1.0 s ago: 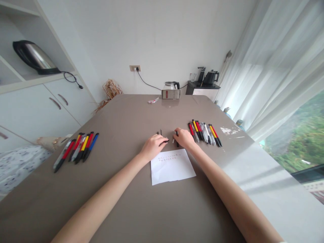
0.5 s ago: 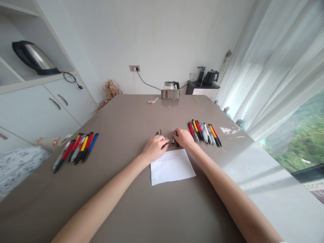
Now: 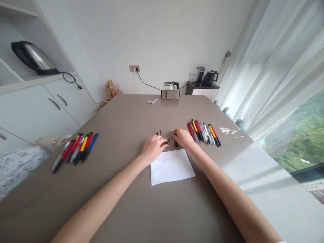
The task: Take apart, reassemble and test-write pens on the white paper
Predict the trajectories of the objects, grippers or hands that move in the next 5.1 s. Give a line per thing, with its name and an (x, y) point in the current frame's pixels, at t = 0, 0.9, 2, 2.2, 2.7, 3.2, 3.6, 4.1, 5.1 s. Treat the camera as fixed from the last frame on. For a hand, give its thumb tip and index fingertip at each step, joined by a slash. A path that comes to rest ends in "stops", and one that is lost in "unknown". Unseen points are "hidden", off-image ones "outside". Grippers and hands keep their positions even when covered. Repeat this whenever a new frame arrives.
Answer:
black pen barrel: (165, 143) (165, 140) (152, 131) (154, 131) (158, 134) (157, 133) stops
black pen end cap: (176, 134) hidden (168, 142) stops
small white pen clicker piece: (173, 141) (173, 141) (172, 141) (172, 140) (162, 128) hidden hidden hidden hidden
left hand: (168, 146)/(168, 143) (169, 143)/(171, 136) (155, 133)/(156, 129) (156, 134)/(157, 130) (160, 136)/(161, 132) (159, 135)/(160, 131) stops
right hand: (174, 135)/(175, 132) (171, 133)/(170, 135) (174, 144)/(173, 140) (173, 140)/(174, 141) (166, 127)/(163, 129) (165, 128)/(162, 127) (166, 138)/(167, 139) (169, 134)/(167, 135) (165, 130)/(160, 126)

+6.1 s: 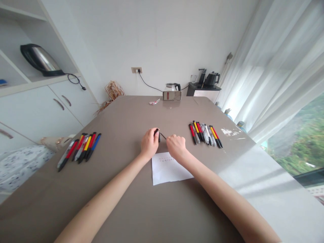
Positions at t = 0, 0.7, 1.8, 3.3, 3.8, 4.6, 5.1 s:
thin ink refill: (163, 136) (166, 127) (160, 128) (158, 126) (162, 128) (164, 129) (160, 127)
right hand: (172, 146)/(170, 144) (169, 137)/(170, 138) (164, 131)/(162, 132) (165, 139)/(163, 135) (175, 123)/(174, 121) (173, 124)/(172, 122) (164, 133)/(164, 128)

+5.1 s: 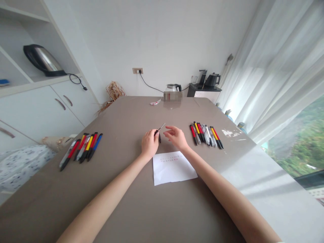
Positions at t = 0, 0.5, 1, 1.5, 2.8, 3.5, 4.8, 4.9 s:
black pen barrel: (156, 132) (154, 132) (157, 133) (158, 133) (159, 133) (160, 135) (163, 136) (164, 136)
black pen grip tip section: (160, 138) (160, 138) (162, 137) (176, 118) (165, 127) (166, 132) (167, 134) (168, 134)
left hand: (158, 134)/(159, 132) (157, 133)/(157, 131) (160, 134)/(160, 132) (160, 135)/(160, 133) (161, 136)/(160, 133) (162, 136)/(162, 134) (165, 139)/(163, 136) (166, 139)/(164, 134)
right hand: (166, 133)/(165, 128) (162, 142)/(163, 142) (164, 137)/(162, 138) (177, 122)/(175, 118) (166, 128)/(163, 132) (169, 130)/(168, 129) (170, 131)/(172, 137) (171, 130)/(175, 139)

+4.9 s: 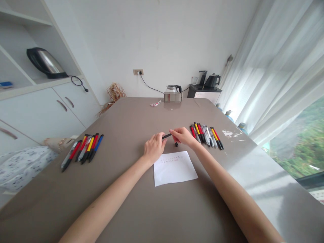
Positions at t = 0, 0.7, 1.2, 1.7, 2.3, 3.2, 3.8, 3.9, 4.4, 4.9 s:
black pen barrel: (164, 137) (164, 138) (164, 136) (165, 137) (163, 135) (152, 127) (153, 128) stops
black pen grip tip section: (168, 135) (168, 136) (167, 135) (169, 136) (167, 132) (144, 119) (143, 120) (143, 120) (144, 121) (145, 123)
black pen end cap: (176, 144) (176, 144) (176, 144) (176, 144) (172, 142) (165, 139) stops
left hand: (166, 140)/(164, 135) (166, 140)/(164, 137) (163, 138)/(163, 139) (165, 141)/(165, 136) (162, 138)/(162, 136) (152, 126)/(151, 124) (152, 127)/(151, 125) (152, 126)/(151, 125) (154, 128)/(153, 127) (156, 129)/(155, 128)
right hand: (171, 131)/(175, 140) (170, 133)/(176, 141) (170, 135)/(170, 136) (170, 131)/(176, 140) (174, 143)/(178, 141) (166, 138)/(165, 138) stops

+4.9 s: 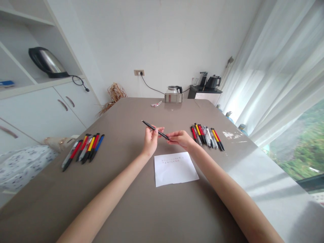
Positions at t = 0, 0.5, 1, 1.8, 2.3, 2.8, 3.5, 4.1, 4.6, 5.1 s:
black pen barrel: (155, 130) (155, 130) (163, 128) (200, 137) (199, 150) (196, 148) stops
black pen grip tip section: (146, 124) (145, 125) (151, 130) (190, 139) (188, 153) stops
black pen end cap: (168, 138) (169, 136) (179, 127) (214, 134) (212, 146) (207, 140) stops
left hand: (158, 130)/(156, 129) (157, 130)/(155, 129) (161, 130)/(162, 129) (212, 203)/(198, 169) (207, 202)/(190, 169) stops
right hand: (169, 139)/(167, 136) (171, 137)/(168, 134) (171, 127)/(170, 120) (180, 139)/(184, 139) (182, 153)/(186, 155) (183, 154)/(186, 157) stops

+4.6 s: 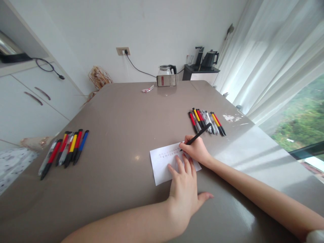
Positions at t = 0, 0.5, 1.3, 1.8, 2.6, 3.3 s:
black pen barrel: (197, 136) (197, 136) (197, 136) (208, 133) (188, 131) (198, 121)
black pen grip tip section: (187, 144) (187, 144) (188, 144) (193, 139) (184, 139) hidden
black pen end cap: (209, 126) (209, 126) (209, 125) (228, 126) (193, 122) (195, 111)
right hand: (184, 145)/(187, 148) (183, 145)/(187, 148) (184, 145)/(188, 148) (187, 135)/(189, 140) (194, 128)/(198, 125) (203, 124)/(200, 123)

